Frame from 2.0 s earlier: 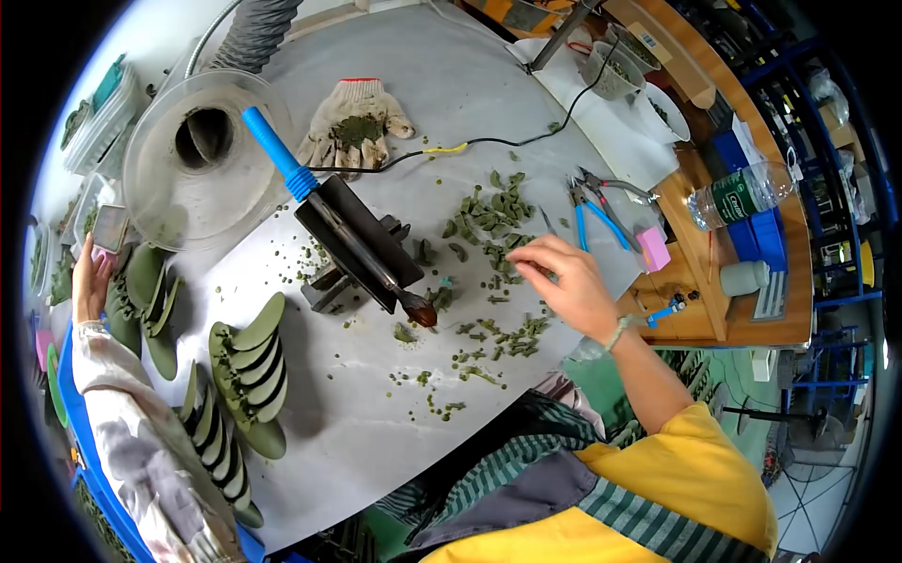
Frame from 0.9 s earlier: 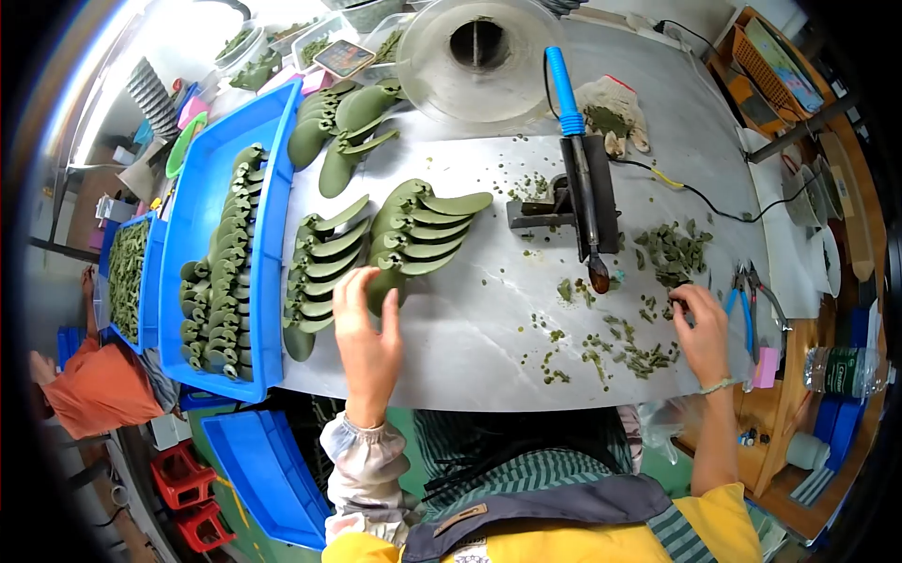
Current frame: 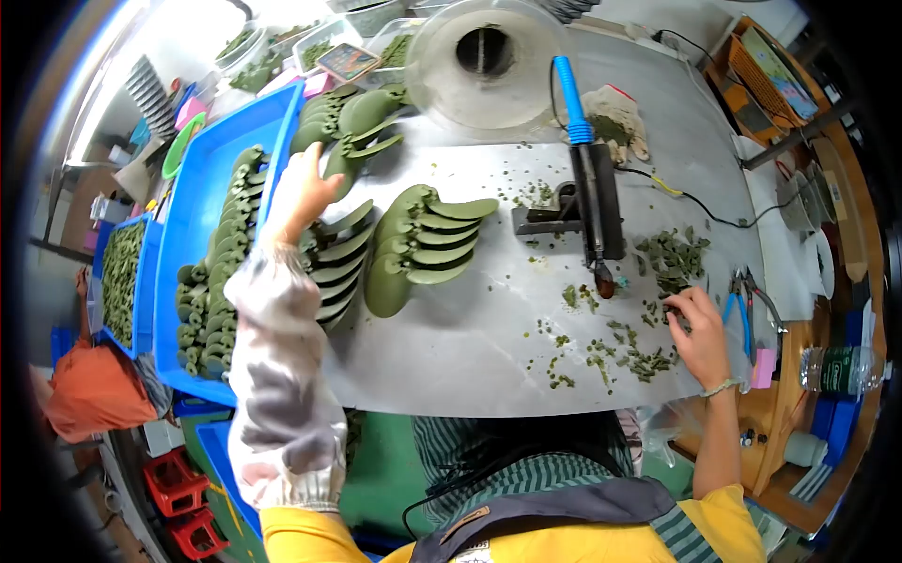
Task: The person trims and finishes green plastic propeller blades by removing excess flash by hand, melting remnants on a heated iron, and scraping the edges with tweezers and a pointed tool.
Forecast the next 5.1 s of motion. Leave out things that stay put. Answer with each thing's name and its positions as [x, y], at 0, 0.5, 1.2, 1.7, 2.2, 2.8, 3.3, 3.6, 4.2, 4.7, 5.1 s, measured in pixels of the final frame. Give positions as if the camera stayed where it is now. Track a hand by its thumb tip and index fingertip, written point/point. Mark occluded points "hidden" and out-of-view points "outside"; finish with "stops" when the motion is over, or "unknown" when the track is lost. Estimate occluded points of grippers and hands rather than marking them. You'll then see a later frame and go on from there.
pair of green plastic propellers: [359, 134] [353, 146] [511, 354] [536, 357] [520, 363] [500, 360] [500, 360] [500, 360] [501, 360] [518, 360] [529, 354]
small green plastic scrap: hidden [676, 310] [679, 316] [664, 317] [653, 311] [656, 327] [655, 325] [655, 324] [653, 320] [625, 298] [615, 286]
left hand: [335, 175]/[318, 143] [340, 160]/[338, 142] [482, 379]/[466, 335] [505, 372]/[491, 334] [487, 370]/[473, 332] [449, 511]/[476, 497] unknown
right hand: [675, 316]/[674, 303] [680, 320]/[682, 307] [686, 322]/[688, 311] [670, 327]/[669, 310] [657, 321]/[659, 311] [660, 335]/[662, 325] unknown

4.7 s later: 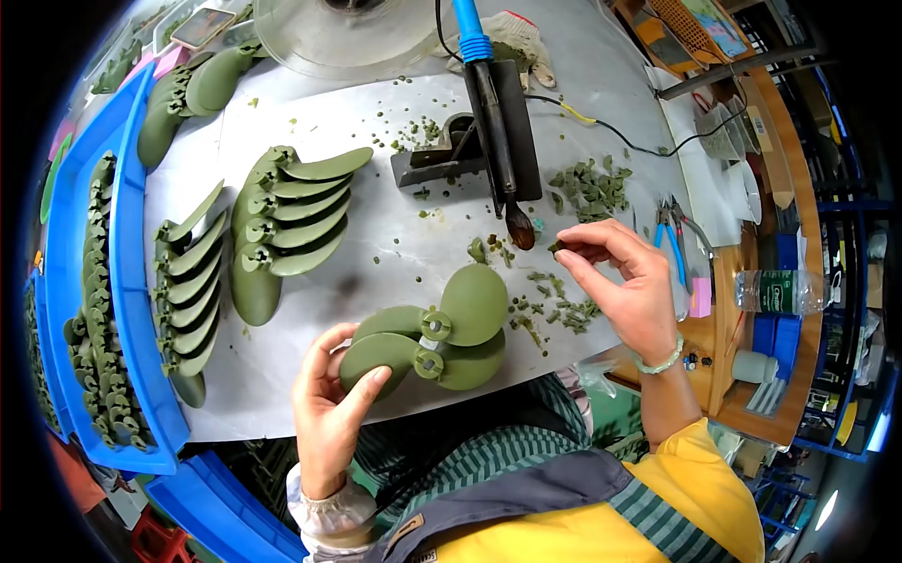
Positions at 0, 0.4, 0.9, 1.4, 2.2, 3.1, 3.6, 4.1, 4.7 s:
pair of green plastic propellers: [430, 339] [441, 329] [457, 331] [467, 326] hidden [468, 325] [468, 326] [398, 342] [380, 334]
small green plastic scrap: [555, 248] [540, 236] [519, 233] [517, 231] hidden [495, 275] [489, 283] hidden hidden
left hand: [385, 373]/[360, 328] [393, 366]/[372, 324] [407, 365]/[385, 321] [419, 360]/[398, 315] unknown
right hand: [567, 257]/[568, 240] [556, 248]/[558, 230] [537, 246]/[537, 226] [535, 244]/[535, 224] unknown

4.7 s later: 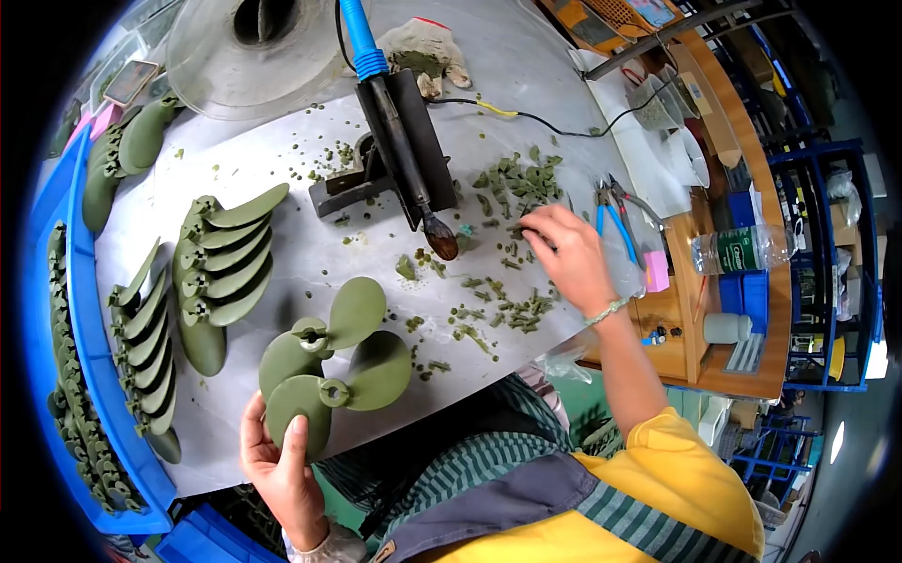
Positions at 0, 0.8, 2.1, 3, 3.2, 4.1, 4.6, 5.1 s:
pair of green plastic propellers: [328, 366] [320, 344] [323, 345] [335, 323] [337, 322] [343, 314] stops
small green plastic scrap: hidden hidden [523, 232] [488, 254] [469, 248] [433, 243] stops
left hand: [299, 421]/[268, 386] [292, 408]/[263, 375] [294, 403]/[266, 372] [306, 390]/[274, 358] [309, 388]/[274, 357] [316, 380]/[272, 348] stops
right hand: [531, 237]/[527, 222] [533, 240]/[524, 230] [534, 239]/[527, 225] [501, 262]/[492, 243] [480, 261]/[477, 240] [453, 254]/[449, 236] stops

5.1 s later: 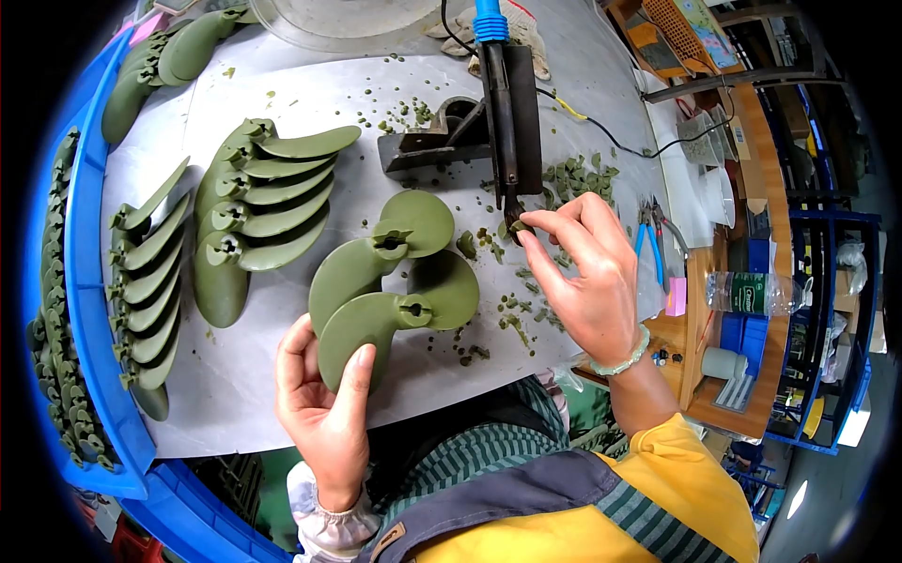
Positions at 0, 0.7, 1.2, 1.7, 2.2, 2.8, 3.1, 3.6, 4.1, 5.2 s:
pair of green plastic propellers: [396, 281] [389, 283] [386, 285] [373, 429] [274, 321] [261, 291] stops
pair of green plastic propellers: [182, 53] [182, 53] [182, 53] [182, 53] [182, 53] [188, 45] [188, 42] hidden [383, 352] [454, 328]
small green plastic scrap: [519, 225] [421, 298] hidden hidden hidden hidden hidden hidden hidden hidden
small green plastic scrap: hidden hidden hidden hidden hidden hidden hidden [607, 238] [607, 245] [536, 233]
left hand: [365, 352]/[315, 308] [366, 356]/[317, 309] [361, 358]/[315, 313] [347, 442]/[330, 389] [92, 368]/[72, 301] [195, 45]/[165, 26] [189, 53]/[179, 35] unknown
right hand: [535, 242]/[540, 223] [444, 313]/[441, 287] [452, 304]/[445, 279] [394, 445]/[391, 413] [316, 290]/[314, 305] [432, 428]/[399, 424] [584, 346]/[561, 342] [608, 247]/[613, 235] [615, 253]/[615, 243] [552, 247]/[552, 224]

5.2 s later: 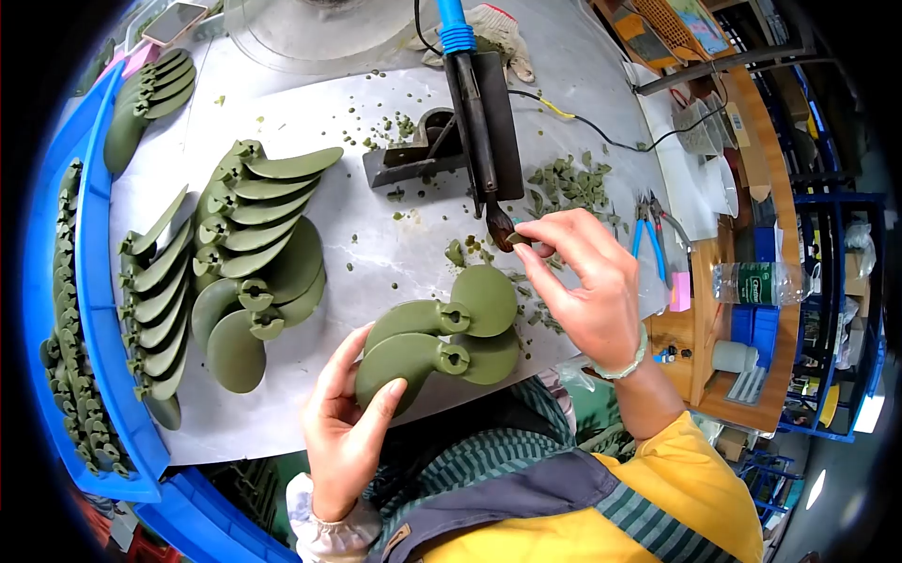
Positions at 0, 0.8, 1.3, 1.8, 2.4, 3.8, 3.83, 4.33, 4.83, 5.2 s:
pair of green plastic propellers: [443, 335] [442, 330] [443, 326] [444, 328] [445, 330] [405, 347] [406, 346] [392, 323] [394, 312] [394, 311]
small green plastic scrap: [516, 238] [502, 234] [501, 232] [489, 255] [473, 288] hidden hidden hidden hidden hidden
small green plastic scrap: hidden hidden hidden hidden hidden [598, 222] [598, 222] [584, 230] [527, 241] [504, 238]
right hand: [534, 251]/[530, 228] [516, 249]/[522, 230] [516, 247]/[521, 230] unknown

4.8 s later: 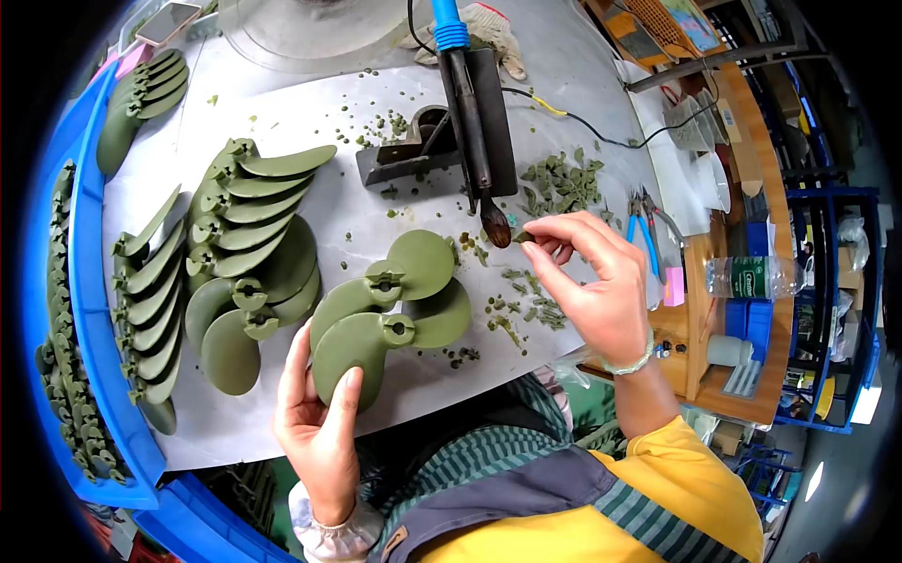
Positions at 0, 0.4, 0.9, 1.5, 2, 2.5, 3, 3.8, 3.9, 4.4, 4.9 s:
pair of green plastic propellers: [390, 310] [391, 309] [392, 306] [393, 305] [392, 303] [384, 305] [380, 336] [305, 383] [286, 375] [264, 359] [264, 359]
small green plastic scrap: [523, 236] [499, 234] [497, 230] [495, 226] [466, 261] [408, 310] hidden hidden hidden hidden hidden
left hand: [356, 374]/[308, 322] [356, 372]/[306, 319] [357, 369]/[308, 316] [358, 367]/[309, 314] [360, 369]/[309, 314] [361, 372]/[308, 316] [346, 398]/[300, 339] [145, 441]/[121, 395] [122, 438]/[101, 390] [99, 160]/[92, 128] [110, 136]/[114, 94]
right hand: [534, 251]/[537, 232] [514, 247]/[519, 230] unknown

